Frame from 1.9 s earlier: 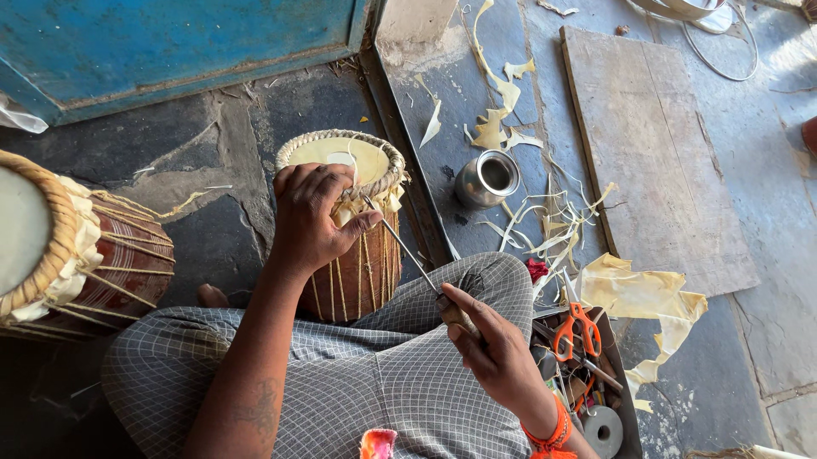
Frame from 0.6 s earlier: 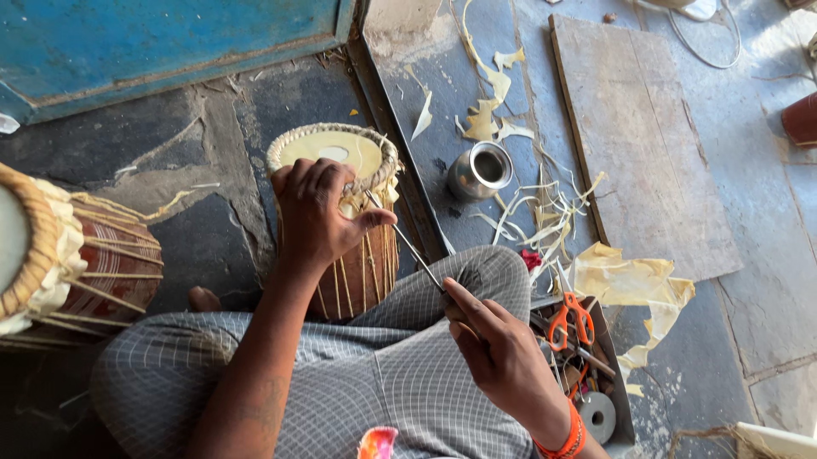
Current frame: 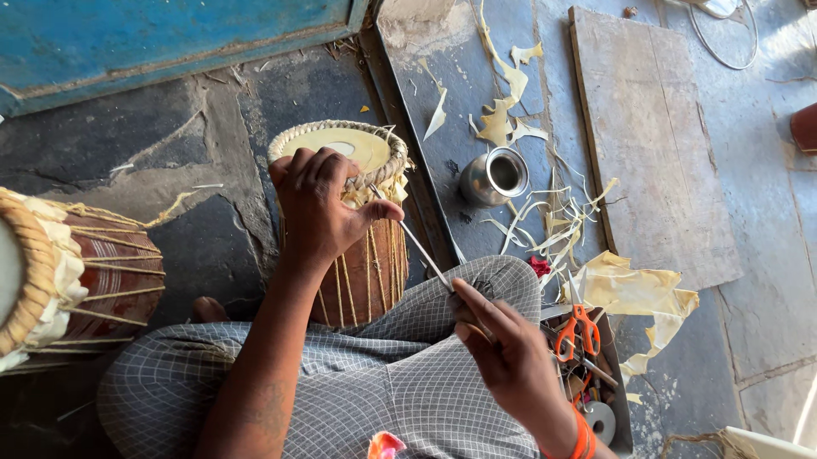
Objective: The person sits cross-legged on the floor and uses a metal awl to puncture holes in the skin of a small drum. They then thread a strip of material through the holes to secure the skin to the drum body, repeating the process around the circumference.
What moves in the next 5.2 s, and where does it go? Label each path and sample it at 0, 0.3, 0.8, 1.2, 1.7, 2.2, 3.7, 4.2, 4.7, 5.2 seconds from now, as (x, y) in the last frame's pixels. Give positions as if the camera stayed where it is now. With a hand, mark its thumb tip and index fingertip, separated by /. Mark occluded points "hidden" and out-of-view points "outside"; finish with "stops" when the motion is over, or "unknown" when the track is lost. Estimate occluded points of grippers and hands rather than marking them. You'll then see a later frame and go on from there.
small wooden drum with braided rim: (345, 222) (346, 228) (343, 228) (343, 226) (336, 221) (336, 230) (330, 224) (329, 223) (320, 223) (320, 233)
metal awl with wooden handle: (452, 292) (444, 298) (453, 289) (449, 285) (454, 289) (442, 299) (472, 242) (418, 285) (449, 250) (400, 278)
thin rawhide strip: (384, 142) (380, 145) (379, 144) (379, 142) (377, 141) (374, 148) hidden (336, 139) (329, 141) (321, 144)
left hand: (407, 220)/(351, 182) (401, 218)/(347, 184) (401, 215)/(344, 185) (397, 215)/(342, 184) (401, 204)/(346, 186) (402, 203)/(341, 183) (377, 200)/(325, 187) (368, 182)/(316, 180) (353, 177)/(306, 177) (340, 169)/(299, 177)
right hand: (464, 330)/(459, 283) (459, 327)/(452, 282) (457, 322)/(452, 277) (469, 318)/(455, 278) (470, 315)/(461, 272) (463, 309)/(446, 277) (491, 266)/(471, 235) (449, 289)/(419, 273) (478, 272)/(454, 248) (421, 290)/(397, 269)

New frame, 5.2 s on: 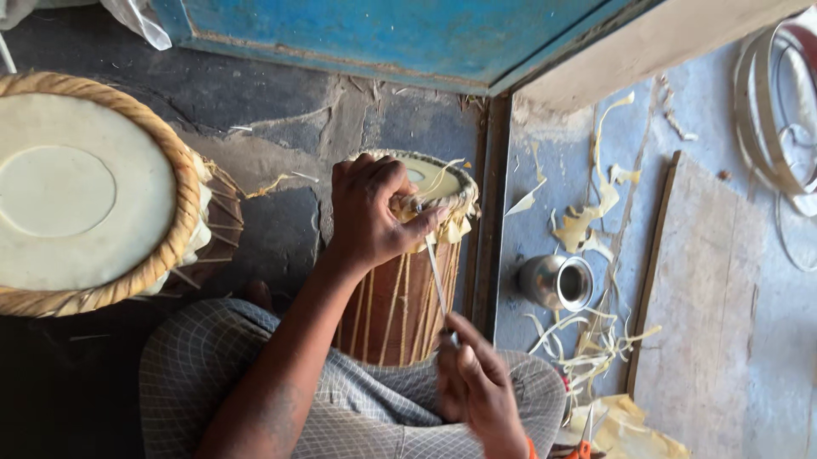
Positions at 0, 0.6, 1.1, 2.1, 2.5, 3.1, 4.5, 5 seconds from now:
metal awl with wooden handle: (448, 329) (452, 324) (437, 329) (455, 299) (478, 298) (550, 339) (444, 329) (429, 337)
thin rawhide strip: (439, 179) (438, 172) (437, 172) (448, 166) (453, 174) (497, 195) (451, 187) (459, 194)
left hand: (444, 208)/(404, 198) (432, 206)/(404, 194) (431, 203)/(405, 192) (435, 212)/(413, 191) (444, 216)/(412, 205) (486, 264)/(440, 225) (433, 208)/(422, 214) (439, 225)/(430, 221)
right hand: (465, 351)/(448, 318) (478, 344)/(461, 309) (451, 353)/(437, 316) (456, 344)/(456, 299) (483, 354)/(482, 307) (564, 376)/(559, 332) (447, 364)/(444, 325) (434, 380)/(429, 322)

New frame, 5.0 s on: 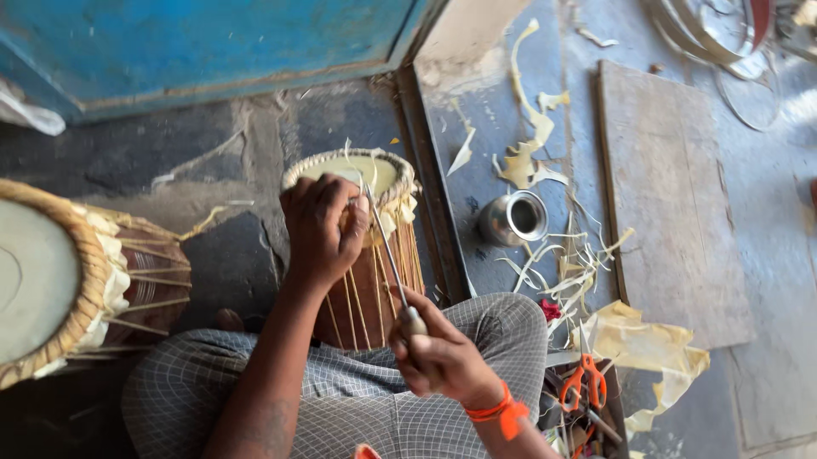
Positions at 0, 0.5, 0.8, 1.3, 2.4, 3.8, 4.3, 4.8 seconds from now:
small wooden drum with braided rim: (356, 249) (368, 277) (359, 281) (368, 268) (357, 260) (357, 260) (352, 257) (356, 273)
metal awl with wooden handle: (407, 310) (390, 320) (398, 321) (403, 318) (403, 318) (403, 318) (403, 318) (395, 336)
thin rawhide strip: (374, 170) (393, 230) (380, 237) (382, 262) (390, 250) (389, 244) (383, 240) (365, 251)
left hand: (365, 203)/(357, 203) (383, 247)/(382, 236) (371, 244)/(367, 218) (385, 251)/(393, 240) (396, 257)/(387, 240) (379, 242)/(368, 239) (385, 255)/(377, 228) (383, 251)/(380, 228)
right hand: (411, 343)/(397, 294) (383, 365)/(397, 316) (395, 359)/(399, 320) (390, 268)/(387, 264) (402, 259)/(400, 249) (396, 239)/(389, 223) (403, 239)/(409, 232) (378, 391)/(380, 375)

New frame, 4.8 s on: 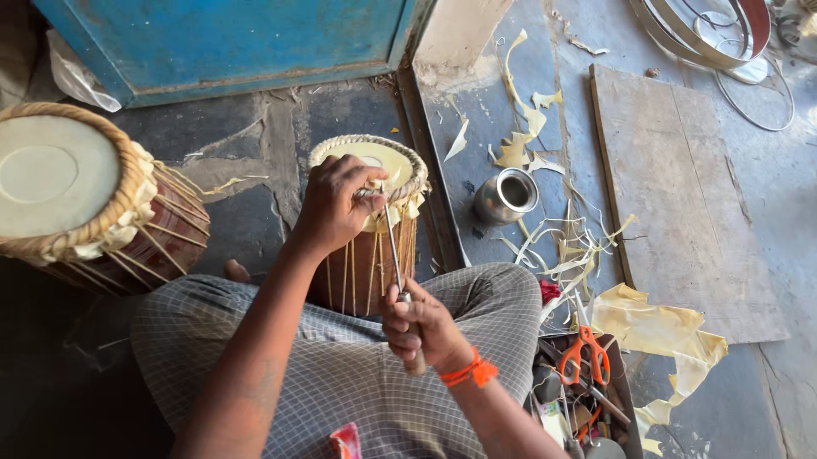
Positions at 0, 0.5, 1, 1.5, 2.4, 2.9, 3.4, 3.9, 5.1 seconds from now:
small wooden drum with braided rim: (365, 223) (364, 214) (362, 216) (360, 207) (363, 201) (362, 222) (366, 227) (401, 241) (375, 195)
metal awl with wooden handle: (403, 295) (405, 420) (420, 406) (420, 406) (420, 406) (420, 406) (416, 430) (416, 422) (537, 219)
thin rawhide strip: (370, 194) (369, 200) (368, 207) (380, 212) (380, 221) (381, 232) (380, 267) (406, 310) (399, 238)
left hand: (386, 195)/(383, 174) (370, 199)/(372, 176) (378, 206)/(380, 171) (377, 209)/(381, 183) (380, 211)/(381, 205) (389, 209)/(381, 194) (389, 239)/(379, 241) (425, 280)/(426, 277) (391, 243)/(392, 232)
right hand: (381, 323)/(383, 309) (426, 424)/(428, 401) (379, 222)/(389, 221) (384, 230)/(396, 229) (395, 229)/(394, 230) (397, 332)/(404, 328) (421, 438)/(427, 421) (431, 439)/(422, 408) (644, 158)/(589, 158)

